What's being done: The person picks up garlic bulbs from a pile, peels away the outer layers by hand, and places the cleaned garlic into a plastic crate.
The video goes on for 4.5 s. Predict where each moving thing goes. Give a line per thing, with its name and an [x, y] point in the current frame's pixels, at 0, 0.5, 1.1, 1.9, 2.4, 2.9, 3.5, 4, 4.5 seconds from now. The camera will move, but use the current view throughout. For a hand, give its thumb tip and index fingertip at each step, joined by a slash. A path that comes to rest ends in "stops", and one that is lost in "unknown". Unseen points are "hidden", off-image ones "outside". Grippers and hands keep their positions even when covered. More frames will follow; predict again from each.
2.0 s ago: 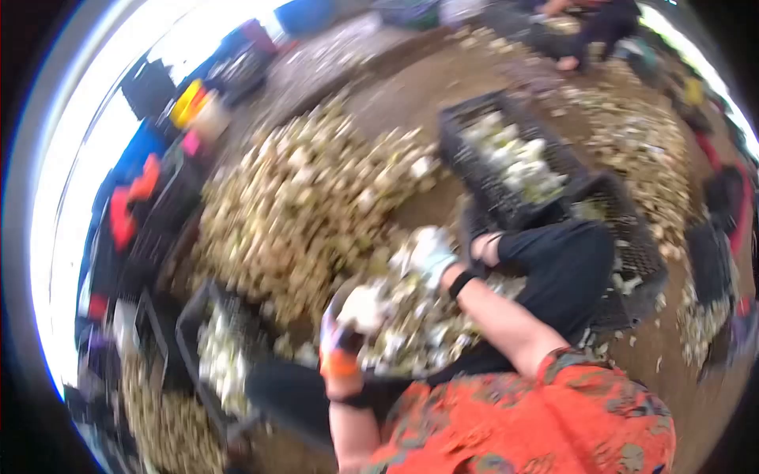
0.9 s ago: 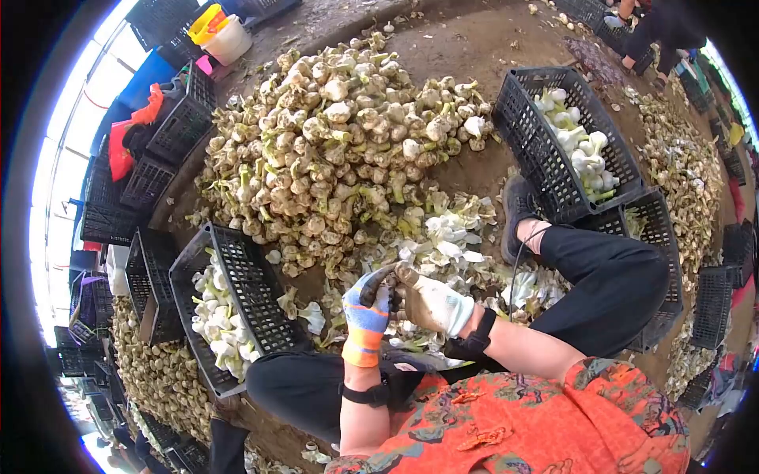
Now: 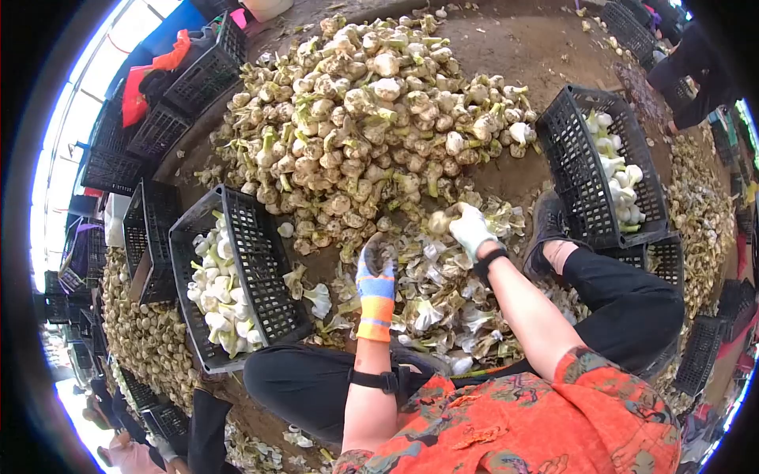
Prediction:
garlic bulb: [440, 222] [439, 262] [456, 284] [468, 299] [458, 301] [431, 297] [444, 291] [408, 289] [415, 281]
left hand: [391, 256]/[377, 236] [456, 284]/[418, 250] [467, 316]/[436, 274] [480, 326]/[461, 273] [479, 307]/[447, 264] [400, 310]/[413, 268] [455, 300]/[435, 272] [381, 300]/[390, 259] [405, 288]/[399, 255]
right hand: [451, 222]/[449, 211] [443, 259]/[444, 243] [491, 284]/[477, 268] [518, 277]/[503, 263] [487, 305]/[482, 277] [506, 269]/[503, 259] [467, 287]/[472, 268] [466, 262]/[471, 253] [444, 279]/[448, 266]

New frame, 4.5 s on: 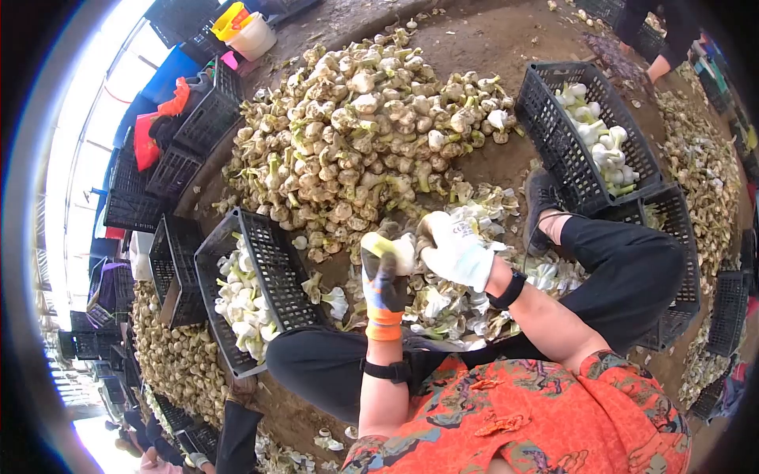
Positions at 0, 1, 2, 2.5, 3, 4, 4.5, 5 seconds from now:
garlic bulb: hidden hidden [399, 249] [416, 267] [417, 264] [429, 286] [398, 263] [379, 257]
left hand: [385, 258]/[382, 234] [296, 262]/[306, 246] [416, 264]/[376, 240] [430, 278]/[394, 253] [436, 268]/[403, 241] [449, 292]/[419, 247] [398, 264]/[388, 246] [356, 267]/[363, 240]
right hand: [423, 249]/[427, 239] [511, 267]/[513, 263] [401, 246]/[396, 235] [433, 281]/[420, 262] [465, 266]/[454, 248] [450, 280]/[447, 270] [425, 273]/[427, 263] [446, 251]/[451, 236]

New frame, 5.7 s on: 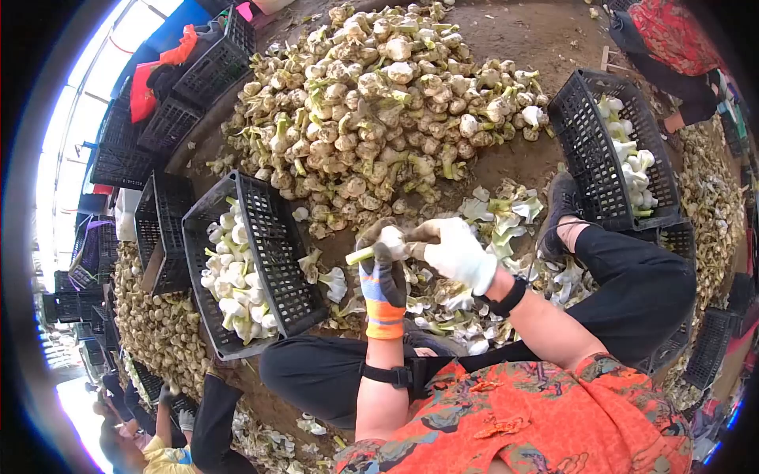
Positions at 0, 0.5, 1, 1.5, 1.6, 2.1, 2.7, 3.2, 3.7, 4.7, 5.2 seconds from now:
garlic bulb: [390, 244] [376, 259] hidden hidden hidden hidden hidden hidden hidden hidden hidden
garlic bulb: hidden hidden hidden [399, 232] [403, 244] [439, 294] [437, 326] [438, 314] [409, 277] hidden hidden
garlic bulb: hidden hidden hidden hidden hidden hidden hidden hidden hidden [431, 187] [401, 216]
left hand: [378, 250]/[374, 231] [346, 260]/[362, 233] [281, 258]/[292, 232] [417, 246]/[378, 213] [423, 258]/[385, 223] [420, 313]/[418, 268] [451, 358]/[429, 286] [466, 325]/[434, 267] [394, 285]/[388, 271] [390, 244]/[373, 229] [401, 243]/[376, 225]
right hand: [414, 246]/[414, 241] [421, 236]/[427, 233] [419, 162]/[421, 151] [401, 221]/[399, 217] [409, 240]/[405, 234] [482, 288]/[469, 272] [498, 234]/[505, 221] [451, 305]/[452, 289] [446, 250]/[448, 237] [440, 197]/[436, 190] [415, 218]/[402, 204]

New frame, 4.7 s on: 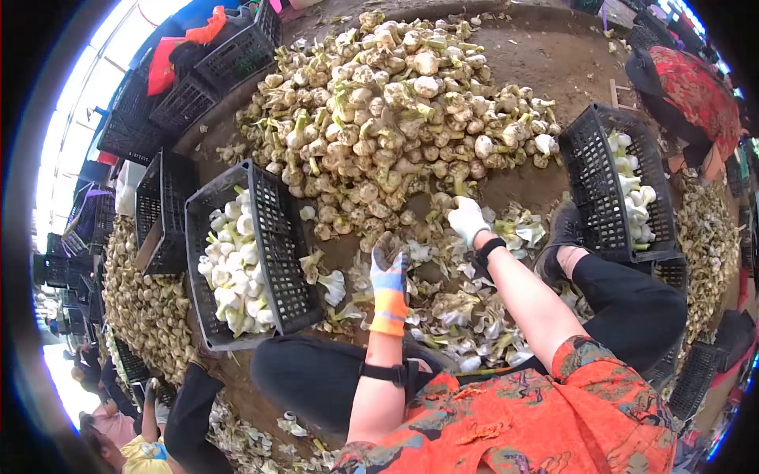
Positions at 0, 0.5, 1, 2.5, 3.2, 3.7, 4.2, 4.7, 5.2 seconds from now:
garlic bulb: [442, 203] [415, 227] [439, 271] [465, 316] [446, 307] [401, 295] [378, 277] hidden hidden
garlic bulb: hidden hidden hidden hidden hidden [440, 209] [440, 209] [432, 202] [394, 256]
left hand: [399, 253]/[384, 237] [412, 254]/[389, 233] [445, 285]/[413, 263] [460, 336]/[457, 294] [444, 323]/[426, 280] [416, 310]/[378, 261] [372, 282]/[365, 261] [289, 277]/[299, 253] [411, 268]/[377, 235]
right hand: [450, 214]/[447, 206] [429, 231]/[417, 216] [447, 276]/[439, 267] [491, 308]/[478, 293] [483, 301]/[472, 288] [472, 273]/[460, 262] [416, 260]/[411, 259] [438, 216]/[427, 203] [411, 253]/[400, 242]

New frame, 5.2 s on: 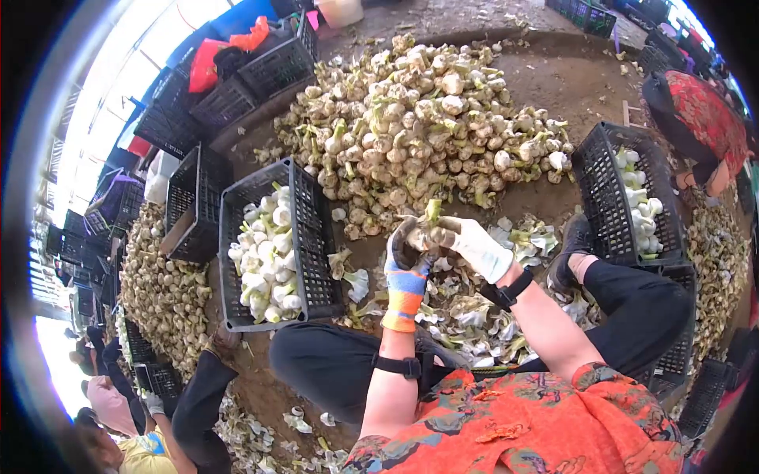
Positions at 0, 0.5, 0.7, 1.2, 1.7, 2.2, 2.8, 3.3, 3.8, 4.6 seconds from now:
garlic bulb: [423, 235] [452, 263] [466, 261] [490, 274] [483, 284] [477, 299] [477, 261] [476, 249] [484, 235] hidden
left hand: [437, 250]/[408, 220] [459, 275]/[437, 239] [465, 278]/[437, 239] [491, 289]/[479, 246] [498, 305]/[487, 251] [482, 307]/[458, 236] [474, 273]/[456, 248] [454, 255]/[451, 239] [454, 235]/[468, 225] [375, 239]/[364, 235]
right hand: [438, 232]/[428, 227] [468, 262]/[460, 250] [491, 264]/[482, 245] [514, 267]/[504, 259] [508, 258]/[500, 244] [492, 290]/[485, 272] [498, 273]/[493, 268] [505, 250]/[507, 240] [526, 225]/[520, 218] [422, 258]/[415, 241]

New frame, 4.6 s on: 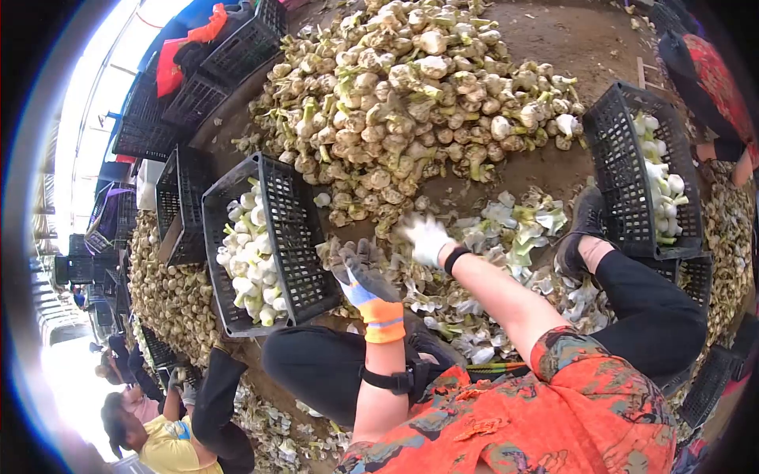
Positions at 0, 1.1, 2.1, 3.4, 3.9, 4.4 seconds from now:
garlic bulb: hidden [409, 257] [470, 316] [448, 334] [453, 333] [415, 281]
left hand: [343, 253]/[334, 243] [425, 274]/[393, 240] [474, 330]/[456, 296] [461, 346]/[453, 295] [465, 358]/[457, 312] [422, 293]/[404, 261]
right hand: [411, 248]/[402, 229] [435, 256]/[432, 235] [492, 335]/[476, 312] [487, 345]/[480, 334] [512, 291]/[504, 276] [463, 260]/[457, 242]

